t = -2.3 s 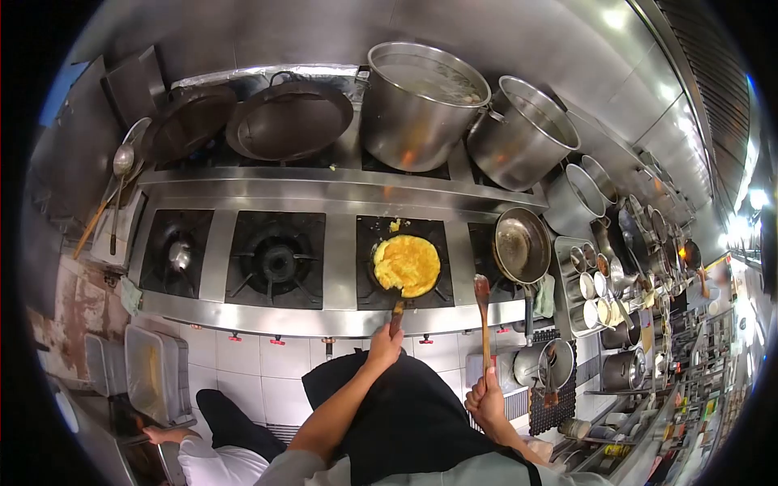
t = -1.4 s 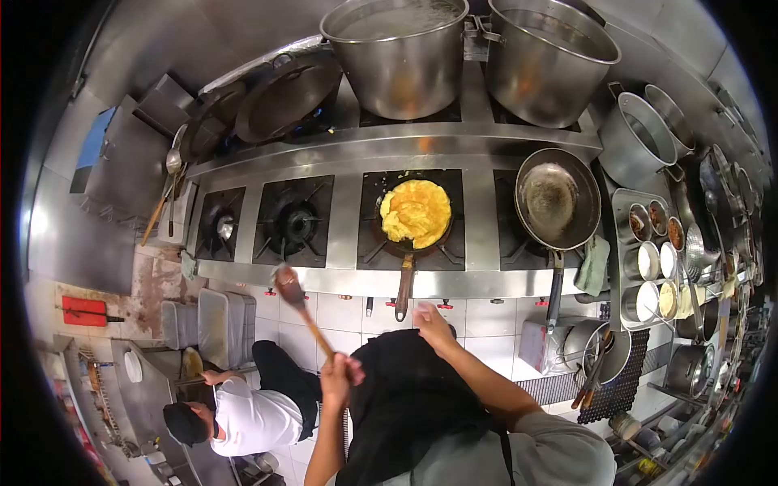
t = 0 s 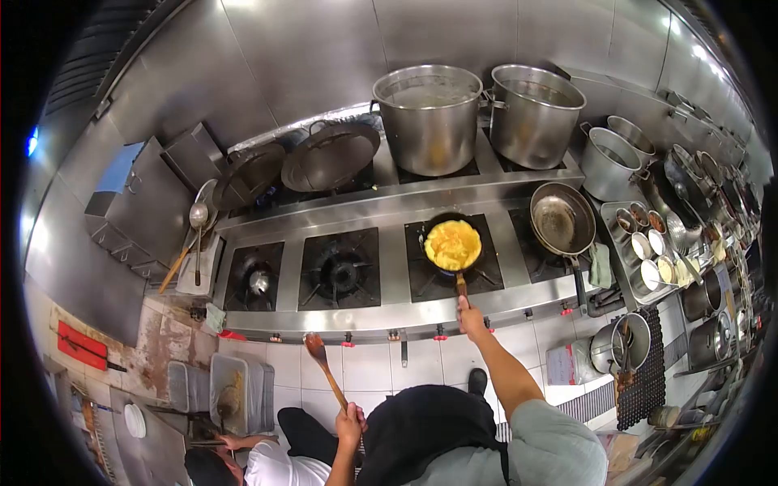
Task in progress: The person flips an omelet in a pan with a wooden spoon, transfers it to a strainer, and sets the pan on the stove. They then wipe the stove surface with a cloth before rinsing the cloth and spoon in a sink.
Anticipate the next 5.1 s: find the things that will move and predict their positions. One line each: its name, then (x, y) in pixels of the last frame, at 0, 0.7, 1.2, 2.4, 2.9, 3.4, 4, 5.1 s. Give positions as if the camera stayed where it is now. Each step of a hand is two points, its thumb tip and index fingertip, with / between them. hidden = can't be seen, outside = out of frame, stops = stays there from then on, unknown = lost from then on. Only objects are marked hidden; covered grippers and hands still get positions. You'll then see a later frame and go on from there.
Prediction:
wooden spoon: (334, 386) (383, 344) (394, 361) (347, 432) outside outside hidden outside
left hand: (352, 403)/(360, 412) (401, 364)/(415, 371) (419, 375)/(434, 382) (386, 439)/(393, 430) outside outside unknown
right hand: (457, 299)/(457, 313) (505, 353)/(506, 358) (488, 348)/(483, 348) (404, 447)/(402, 448) (336, 476)/(344, 473) outside outside outside

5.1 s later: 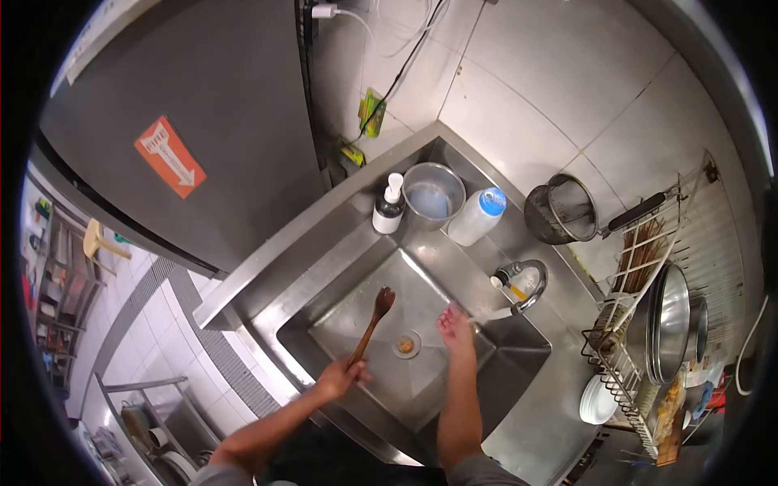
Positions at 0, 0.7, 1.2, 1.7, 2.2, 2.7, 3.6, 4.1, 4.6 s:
wooden spoon: (367, 333) (450, 300) (442, 328) (450, 335) (452, 364) (445, 392) outside outside outside
left hand: (361, 361)/(364, 358) (464, 303)/(471, 304) (451, 341)/(453, 349) (461, 347)/(456, 359) (456, 301)/(463, 301) (491, 280)/(496, 272) (469, 483)/(484, 475) outside outside
right hand: (453, 302)/(453, 306) (468, 319)/(472, 316) (475, 316)/(471, 315) (446, 324)/(440, 328) (451, 361)/(442, 359) (427, 407)/(452, 391) outside outside outside

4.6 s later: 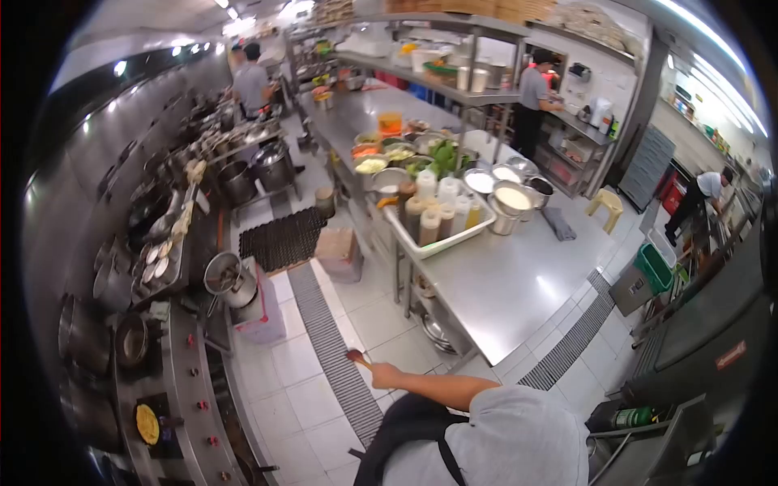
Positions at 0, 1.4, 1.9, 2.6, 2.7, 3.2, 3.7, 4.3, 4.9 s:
left hand: (305, 484)/(304, 482) (306, 471)/(309, 473) outside outside unknown
right hand: (368, 375)/(368, 368) (251, 387)/(252, 389) (181, 419)/(183, 419) outside outside unknown

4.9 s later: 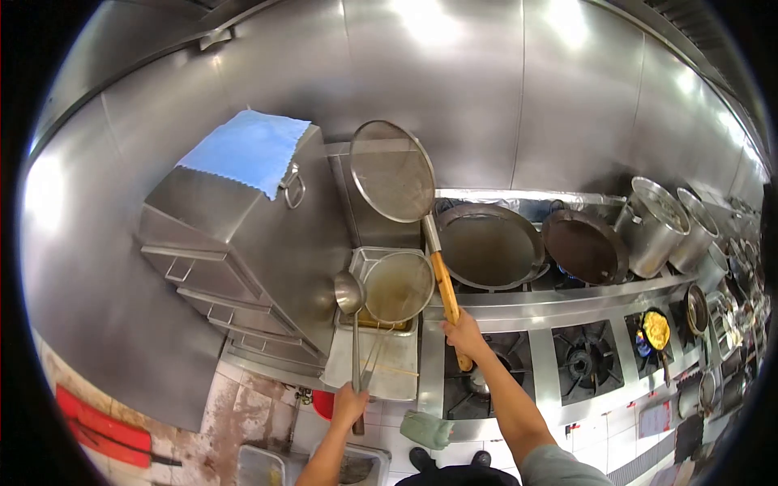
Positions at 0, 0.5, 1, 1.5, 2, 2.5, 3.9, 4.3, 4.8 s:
small black frying pan: (655, 329) (655, 329) (655, 329) (655, 329) (655, 329) (655, 330) (606, 343) (464, 361) (388, 382)
yellow omelet: (656, 329) (656, 329) (656, 329) (656, 329) (656, 329) (656, 328) (605, 343) (462, 360) (383, 394)
large mesh strainer with wooden handle: (393, 171) (389, 214) (216, 385) (225, 468) outside outside (470, 387) (445, 388) (378, 427)
metal ladle: (348, 292) (368, 278) (376, 277) stops
left hand: (365, 388)/(360, 389) (376, 394)/(351, 379) outside outside outside outside outside outside outside
right hand: (443, 322)/(447, 313) (473, 409)/(473, 399) outside outside outside (671, 375)/(677, 370) (642, 398)/(639, 404) (545, 420)/(547, 411) (486, 435)/(489, 424)

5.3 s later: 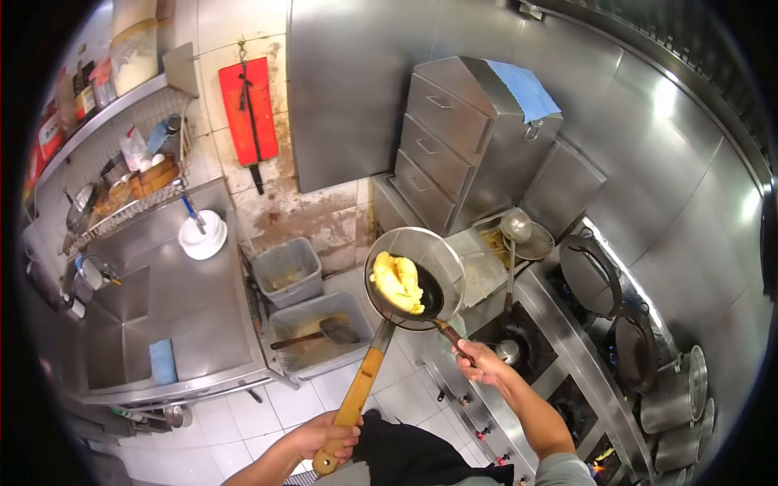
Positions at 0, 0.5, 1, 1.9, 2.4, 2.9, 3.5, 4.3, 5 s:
small black frying pan: (407, 292) (410, 284) (439, 268) (483, 353) (532, 373) (553, 395) (570, 413) stops
yellow omelet: (396, 282) (392, 289) (436, 384) (456, 369) (443, 349) (525, 413) (600, 462) hidden hidden
large mesh strainer with wooden handle: (415, 277) (395, 290) (400, 322) (396, 344) (394, 327) (497, 373) (599, 405) hidden outside
left hand: (358, 430)/(362, 423) (379, 470)/(379, 460) outside/(398, 485) (387, 468)/(389, 461) (337, 418)/(343, 427) unknown
right hand: (463, 340)/(460, 349) (471, 340)/(472, 345) (496, 338)/(506, 328) (501, 415)/(492, 420) (505, 430)/(498, 435) unknown

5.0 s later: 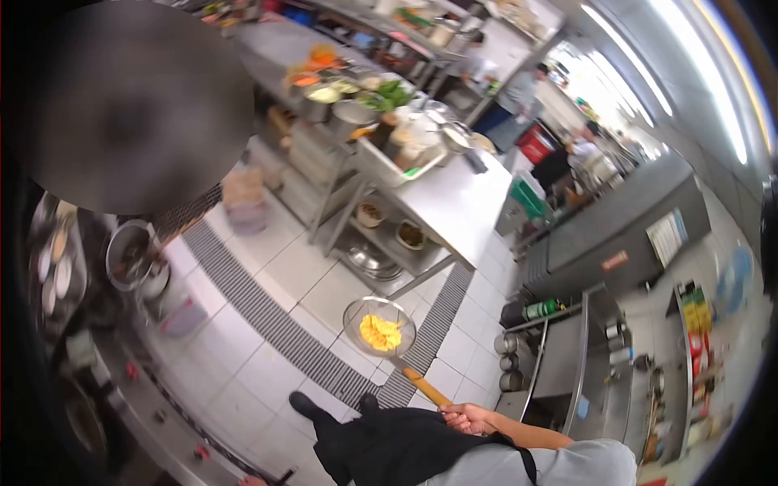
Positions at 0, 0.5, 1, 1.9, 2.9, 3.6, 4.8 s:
yellow omelet: (381, 332) (439, 355) (538, 390) outside hidden hidden hidden
large mesh strainer with wooden handle: (379, 327) (441, 350) (539, 387) outside hidden hidden hidden
left hand: (239, 470)/(241, 469) (254, 413)/(249, 412) (351, 362)/(347, 358) (437, 389)/(434, 386) (450, 425)/(449, 419) (456, 465)/(457, 463) (380, 442)/(385, 441)
right hand: (444, 404)/(446, 409) (467, 433)/(469, 438) (511, 473)/(507, 476) outside outside outside outside

